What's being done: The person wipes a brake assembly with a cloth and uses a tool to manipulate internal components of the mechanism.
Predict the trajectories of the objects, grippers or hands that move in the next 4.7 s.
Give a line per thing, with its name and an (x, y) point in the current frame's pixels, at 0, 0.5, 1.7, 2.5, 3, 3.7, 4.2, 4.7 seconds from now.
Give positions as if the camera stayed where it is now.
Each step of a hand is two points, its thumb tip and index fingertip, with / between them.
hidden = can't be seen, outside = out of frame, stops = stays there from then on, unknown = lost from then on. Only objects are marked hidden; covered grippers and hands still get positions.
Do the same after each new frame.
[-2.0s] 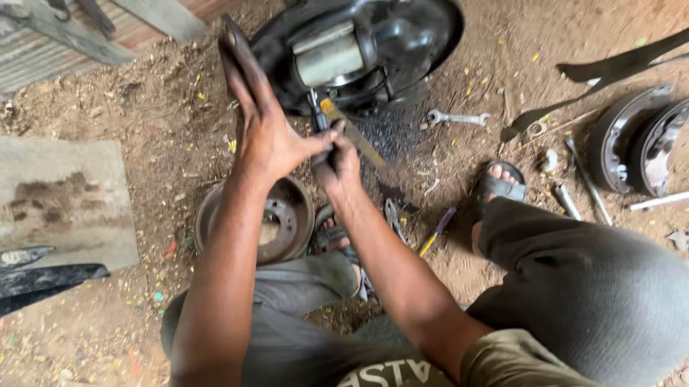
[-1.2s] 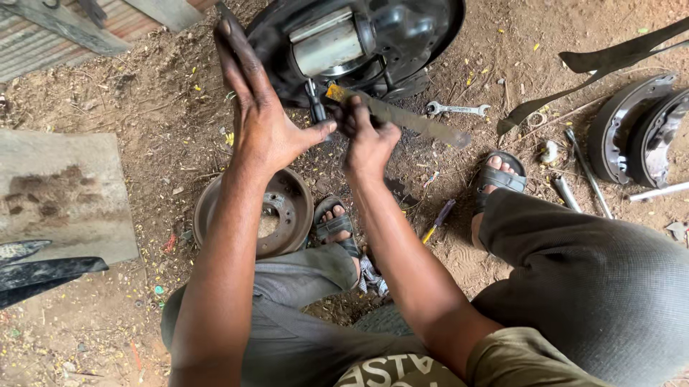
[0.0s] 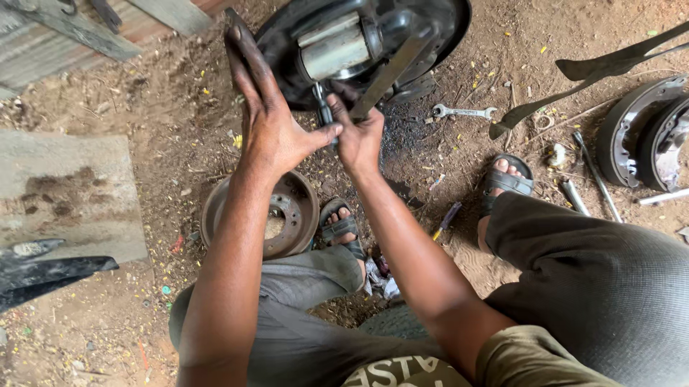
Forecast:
flat metal blade with yellow tip: (388, 77) (439, 99) (412, 86) (415, 126) (461, 128) hidden hidden hidden
left hand: (341, 128)/(237, 39) (338, 129)/(233, 41) (340, 133)/(238, 47) (333, 128)/(234, 39) (338, 210)/(331, 207) (435, 343)/(440, 288) unknown
right hand: (333, 100)/(332, 89) (385, 93)/(376, 106) (369, 91)/(366, 96) (381, 103)/(389, 92) (429, 104)/(437, 94) (406, 100)/(413, 87) (273, 190)/(274, 177) (373, 152)/(380, 140)

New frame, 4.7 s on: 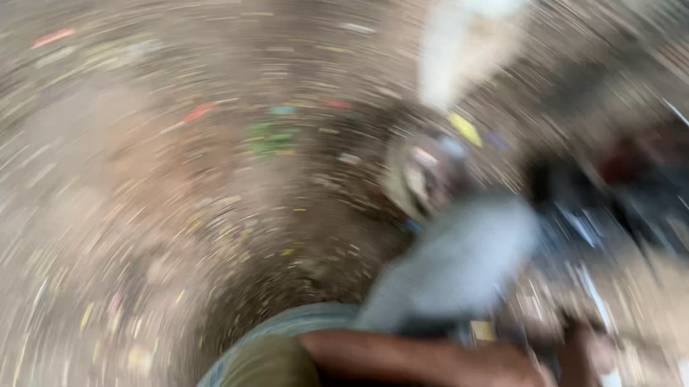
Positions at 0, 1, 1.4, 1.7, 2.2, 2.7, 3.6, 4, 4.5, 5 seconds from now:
flat metal blade with yellow tip: hidden (517, 303) (543, 337) stops
grey-white striped cloth: hidden (445, 292) (491, 280) (590, 268) (639, 271) (656, 308) outside (651, 213) outside (679, 215)
left hand: outside (437, 299)/(442, 288) (511, 280)/(526, 268) (576, 221)/(569, 214) (596, 256)/(590, 258) (637, 280)/(631, 278) (669, 163)/outside outside outside outside
right hand: (536, 243)/(545, 240) (506, 303)/(511, 309) (558, 272)/(521, 259) (625, 279)/(624, 266) outside outside outside (638, 224)/(650, 225) outside (677, 218)/outside

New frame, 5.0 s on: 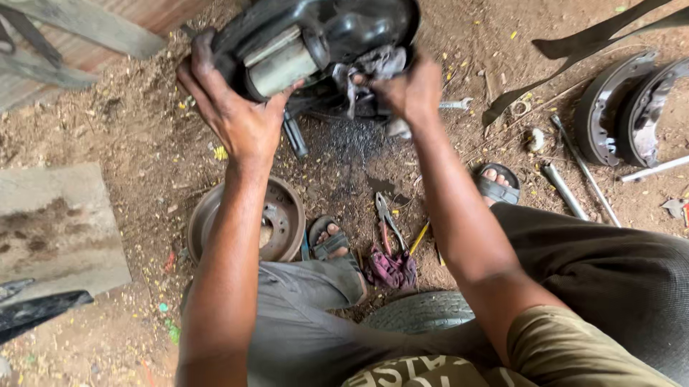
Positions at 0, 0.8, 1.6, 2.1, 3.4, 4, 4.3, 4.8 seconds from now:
grey-white striped cloth: (371, 73) (369, 81) (408, 38) (400, 33) (230, 82) (300, 131) (297, 129) (283, 92)
left hand: (293, 63)/(203, 34) (281, 58)/(194, 32) (284, 68)/(190, 28) (271, 84)/(207, 17) (229, 86)/(236, 63) (231, 74)/(234, 66) (232, 75)/(236, 63) (224, 71)/(232, 71)
right hand: (371, 80)/(397, 49) (381, 89)/(385, 61) (407, 40)/(428, 24) (377, 58)/(420, 33) (221, 109)/(241, 68) (302, 161)/(308, 120) (319, 117)/(333, 103) (285, 106)/(315, 92)

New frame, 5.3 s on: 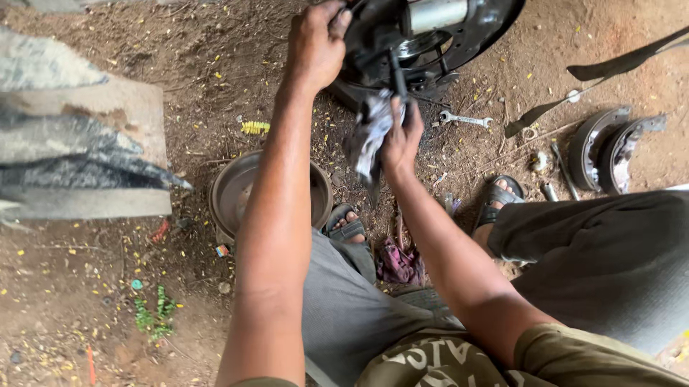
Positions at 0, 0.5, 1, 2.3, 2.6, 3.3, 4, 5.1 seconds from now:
grey-white striped cloth: (369, 131) (371, 136) (356, 11) (349, 89) (353, 86) (346, 115) (358, 90) (403, 85)
left hand: (347, 12)/(349, 6) (352, 10)/outside (331, 30)/(336, 28) (347, 19)/(346, 6) (342, 12)/(334, 7) (347, 19)/(345, 12) (344, 3)/(343, 3) (354, 3)/outside
right hand: (395, 99)/(392, 105) (382, 102)/(375, 113) (343, 47)/(398, 1) (347, 84)/(375, 87) (332, 105)/(358, 94) (353, 120)/(349, 112) (365, 97)/(372, 91) (375, 100)/(385, 96)

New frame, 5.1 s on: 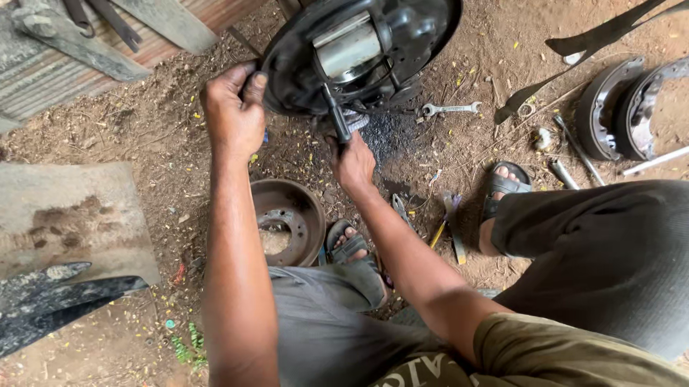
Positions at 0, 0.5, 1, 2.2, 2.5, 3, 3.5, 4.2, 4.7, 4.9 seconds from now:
grey-white striped cloth: (353, 121) (336, 143) (335, 147) (373, 137) (385, 134) (388, 170) (418, 73) (304, 137) (288, 136) (283, 127)
left hand: (265, 74)/(264, 64) (258, 77)/(262, 67) (251, 70)/(253, 65) (258, 75)/(260, 69) (259, 65)/(256, 57) (251, 63)/(250, 60) (258, 67)/(263, 66) (258, 75)/(265, 70) (261, 67)/(266, 66) (264, 65)/(256, 58)
right hand: (328, 141)/(338, 135) (346, 139)/(352, 135) (335, 135)/(338, 125) (391, 121)/(381, 114) (396, 117)/(388, 116) (410, 131)/(392, 132) (422, 61)/(426, 60) (346, 111)/(340, 111) (303, 103)/(281, 106) (285, 97)/(271, 103)

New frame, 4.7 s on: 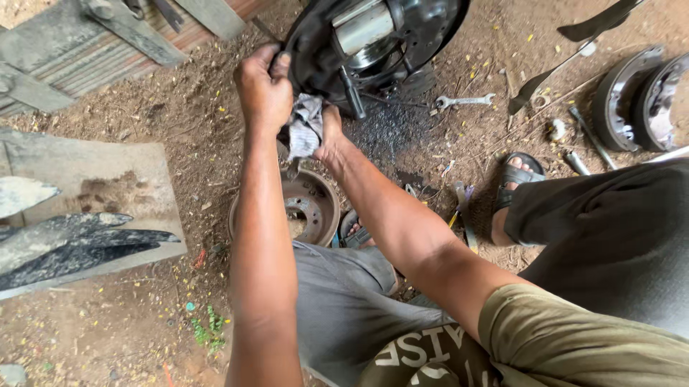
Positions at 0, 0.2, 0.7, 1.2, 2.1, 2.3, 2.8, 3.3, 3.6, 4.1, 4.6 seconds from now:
grey-white striped cloth: (305, 127) (301, 117) (418, 190) (387, 201) (334, 172) (363, 174) (430, 131) (475, 158) (477, 188) (453, 210) (484, 211)
left hand: (283, 57)/(288, 57) (285, 56)/(278, 50) (290, 66)/(269, 63) (377, 179)/(370, 178) (305, 129)/(308, 129) (287, 132)/(281, 142) (275, 157)/(269, 163) (385, 209)/(403, 194) (464, 245)/(486, 230) (356, 188)/(418, 201) (432, 198)/(440, 211)
right hand: (319, 96)/(298, 98) (303, 89)/(290, 93) (403, 143)/(395, 157) (410, 206)/(392, 165) (363, 189)/(361, 179) (421, 140)/(415, 138) (598, 76)/(584, 58) (580, 67)/(549, 70) (505, 75)/(484, 86) (540, 132)/(482, 127) (536, 180)/(527, 97)

